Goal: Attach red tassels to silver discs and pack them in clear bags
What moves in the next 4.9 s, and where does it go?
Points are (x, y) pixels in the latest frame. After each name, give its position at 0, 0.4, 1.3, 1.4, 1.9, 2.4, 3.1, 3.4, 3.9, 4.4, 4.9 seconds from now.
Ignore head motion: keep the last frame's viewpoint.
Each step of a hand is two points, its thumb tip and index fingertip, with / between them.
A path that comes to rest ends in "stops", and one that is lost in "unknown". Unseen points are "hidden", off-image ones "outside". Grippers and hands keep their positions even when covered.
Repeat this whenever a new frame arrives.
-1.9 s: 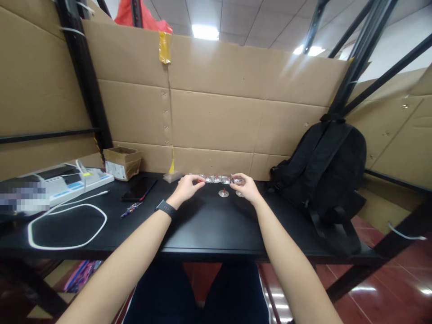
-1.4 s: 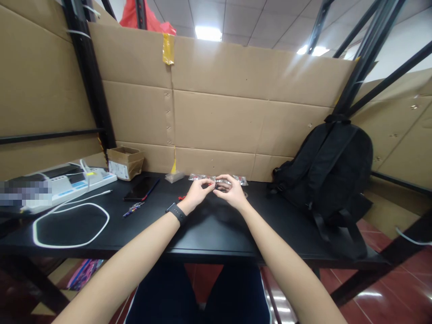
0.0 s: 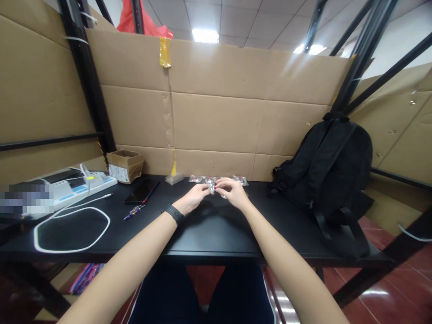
silver disc: (212, 187) (214, 198) (213, 199) (213, 201) (214, 203) (214, 203) (212, 185) (213, 184) (212, 185) (228, 184) (229, 183)
silver disc with red tassel: (225, 195) (225, 195) (225, 195) (225, 195) (224, 195) (224, 195) (220, 186) (217, 184) (215, 185) (228, 186) (230, 185)
red tassel: (213, 186) (215, 192) (214, 192) (214, 196) (213, 198) (211, 192) (209, 184) (212, 184) (218, 184) (224, 184) (226, 183)
left hand: (217, 190)/(219, 189) (215, 190)/(216, 190) (213, 195)/(214, 196) (213, 196)/(214, 197) (212, 199)/(217, 198) (212, 197)/(210, 201) (210, 184)/(210, 186) (213, 185)/(213, 187) (211, 187)/(212, 188) (173, 180)/(174, 170) (174, 180)/(173, 175)
right hand: (217, 189)/(216, 188) (216, 191)/(216, 192) (223, 192)/(217, 191) (229, 188)/(223, 186) (229, 193)/(223, 191) (227, 193)/(226, 194) (222, 184)/(222, 186) (218, 183)/(218, 184) (215, 190)/(213, 181) (221, 188)/(221, 179) (222, 189)/(223, 179)

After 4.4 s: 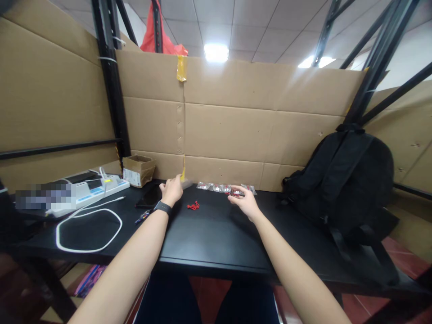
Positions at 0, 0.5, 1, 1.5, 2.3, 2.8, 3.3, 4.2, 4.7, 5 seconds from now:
silver disc: (236, 192) (238, 191) (238, 190) (247, 189) (237, 202) (234, 205) (234, 206) (229, 203) (229, 203) hidden
silver disc with red tassel: (237, 193) (238, 193) (239, 192) (248, 191) (238, 203) (234, 206) (234, 207) (230, 204) (229, 204) hidden
small clear plastic bag: hidden (186, 183) (179, 173) (229, 200) (226, 201) (224, 202) stops
red tassel: (233, 192) (234, 191) (234, 190) (244, 189) (235, 202) (233, 207) (233, 208) hidden hidden hidden
left hand: (182, 185)/(183, 175) (182, 185)/(182, 180) (182, 174)/(184, 172) (222, 204)/(224, 207) (225, 210)/(222, 211) (222, 209)/(220, 209) (223, 208)/(221, 208) (222, 204)/(220, 207) (221, 204)/(220, 205) (219, 209)/(221, 205)
right hand: (229, 196)/(230, 186) (230, 196)/(231, 187) (231, 196)/(232, 187) (240, 194)/(241, 185) (234, 212)/(232, 201) (230, 218)/(229, 206) (230, 217)/(229, 207) (222, 211)/(227, 205) (228, 211)/(228, 203) (226, 209)/(228, 202)

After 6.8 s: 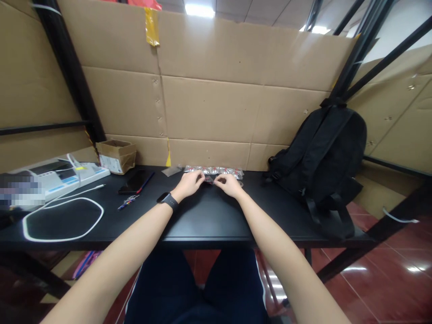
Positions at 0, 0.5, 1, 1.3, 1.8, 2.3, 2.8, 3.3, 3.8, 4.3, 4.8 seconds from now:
small clear plastic bag: (209, 180) (205, 183) (209, 181) (211, 186) (211, 189) (208, 184) (217, 174) (220, 169) hidden hidden hidden
left hand: (204, 178)/(204, 180) (206, 173)/(206, 174) (204, 179)/(205, 181) (207, 187)/(206, 188) (203, 188)/(209, 184) (205, 188)/(206, 186) (201, 178)/(201, 173) (170, 164)/(171, 161) (168, 169)/(169, 164) (177, 179)/(179, 178) (179, 179)/(181, 174)
right hand: (214, 183)/(214, 184) (211, 182)/(213, 184) (213, 183)/(216, 181) (217, 190)/(218, 187) (219, 189)/(212, 185) (212, 185)/(210, 185) (219, 177)/(219, 171) (221, 171)/(221, 165) (234, 178)/(233, 172) (238, 190)/(236, 181) (236, 186)/(237, 178)

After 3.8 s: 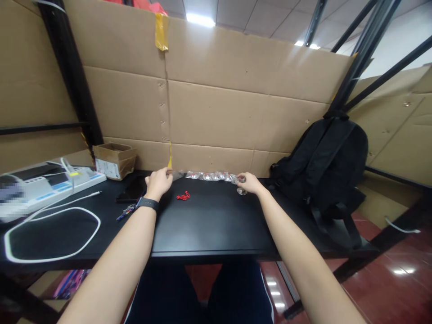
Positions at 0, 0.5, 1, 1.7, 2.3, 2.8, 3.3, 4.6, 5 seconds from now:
silver disc: (241, 191) (242, 190) (242, 188) (244, 187) (245, 185) (244, 183) (242, 183) (221, 183) (220, 184)
small clear plastic bag: hidden (178, 174) (178, 179) (176, 178) (170, 156) (218, 190) stops
red tassel: hidden hidden hidden hidden hidden hidden (186, 194) (214, 183) (214, 183)
left hand: (171, 176)/(172, 170) (180, 186)/(182, 184) (182, 186)/(183, 180) (176, 178)/(176, 179) (173, 163)/(176, 160) (208, 186)/(215, 181) (186, 192)/(190, 191) (219, 187)/(218, 185) (217, 183)/(217, 185)
right hand: (238, 184)/(237, 179) (242, 197)/(240, 188) (241, 193)/(241, 185) (241, 191)/(243, 182) (241, 187)/(243, 182) (240, 187)/(242, 181) (238, 187)/(241, 182) (220, 190)/(222, 179) (220, 190)/(221, 180)

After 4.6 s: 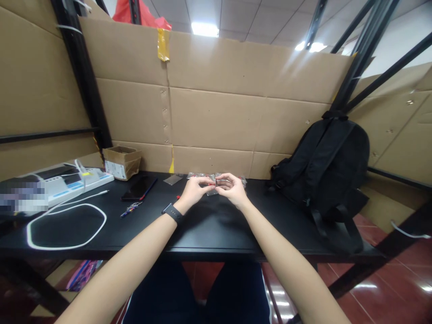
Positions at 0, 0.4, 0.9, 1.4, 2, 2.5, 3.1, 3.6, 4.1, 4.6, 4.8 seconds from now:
silver disc: (218, 184) (217, 184) (214, 184) (212, 185) (210, 192) (210, 198) (190, 189) (190, 189) hidden hidden hidden
silver disc: (242, 193) (242, 193) (242, 193) (242, 193) (242, 193) (242, 193) (241, 190) (240, 190) (238, 181) (216, 182) (215, 183)
red tassel: (211, 184) (212, 183) (212, 183) (213, 184) (213, 187) (214, 194) (188, 186) (188, 187) hidden hidden hidden
red tassel: hidden hidden hidden hidden hidden hidden hidden hidden (200, 182) (212, 182) (213, 183)
left hand: (215, 187)/(215, 185) (215, 184)/(215, 186) (216, 183)/(217, 186) (215, 185)/(214, 185) (209, 179)/(209, 180) (213, 195)/(212, 196) (191, 186)/(190, 187) (188, 196)/(187, 197) (203, 185)/(202, 186) (216, 184)/(216, 183) (215, 184)/(215, 184)
right hand: (216, 190)/(219, 180) (216, 190)/(218, 181) (215, 191)/(217, 183) (215, 189)/(215, 185) (216, 188)/(215, 190) (215, 191)/(215, 192) (240, 195)/(240, 191) (239, 193)/(240, 190) (235, 182)/(238, 181) (219, 188)/(222, 179) (218, 189)/(220, 179)

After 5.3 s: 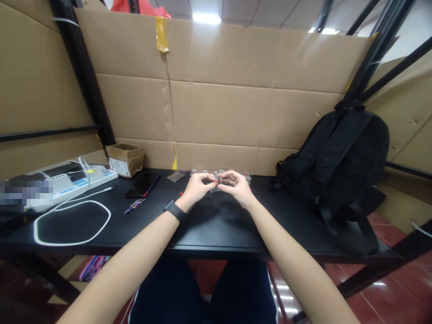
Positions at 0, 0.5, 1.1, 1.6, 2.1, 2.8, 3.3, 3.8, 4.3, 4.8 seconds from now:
silver disc: (218, 181) (218, 180) (217, 180) (217, 178) (215, 179) (217, 182) (215, 186) (213, 187) (226, 203) (226, 206)
red tassel: (216, 181) (216, 180) (215, 180) (216, 180) (217, 180) (218, 181) (218, 187) (219, 189) (229, 200) (230, 200)
left hand: (218, 183)/(217, 184) (219, 183)/(217, 180) (219, 182)/(217, 180) (215, 181)/(217, 181) (215, 181)/(217, 179) (216, 180)/(217, 181) (221, 190)/(221, 176) (218, 196)/(218, 186) (195, 185)/(195, 180) (191, 185)/(191, 188)
right hand: (220, 188)/(223, 179) (219, 189)/(222, 181) (218, 189)/(221, 176) (217, 187)/(224, 172) (218, 183)/(222, 176) (220, 182)/(220, 183) (221, 185)/(221, 187) (224, 187)/(223, 188) (231, 199)/(231, 200) (229, 206)/(226, 203)

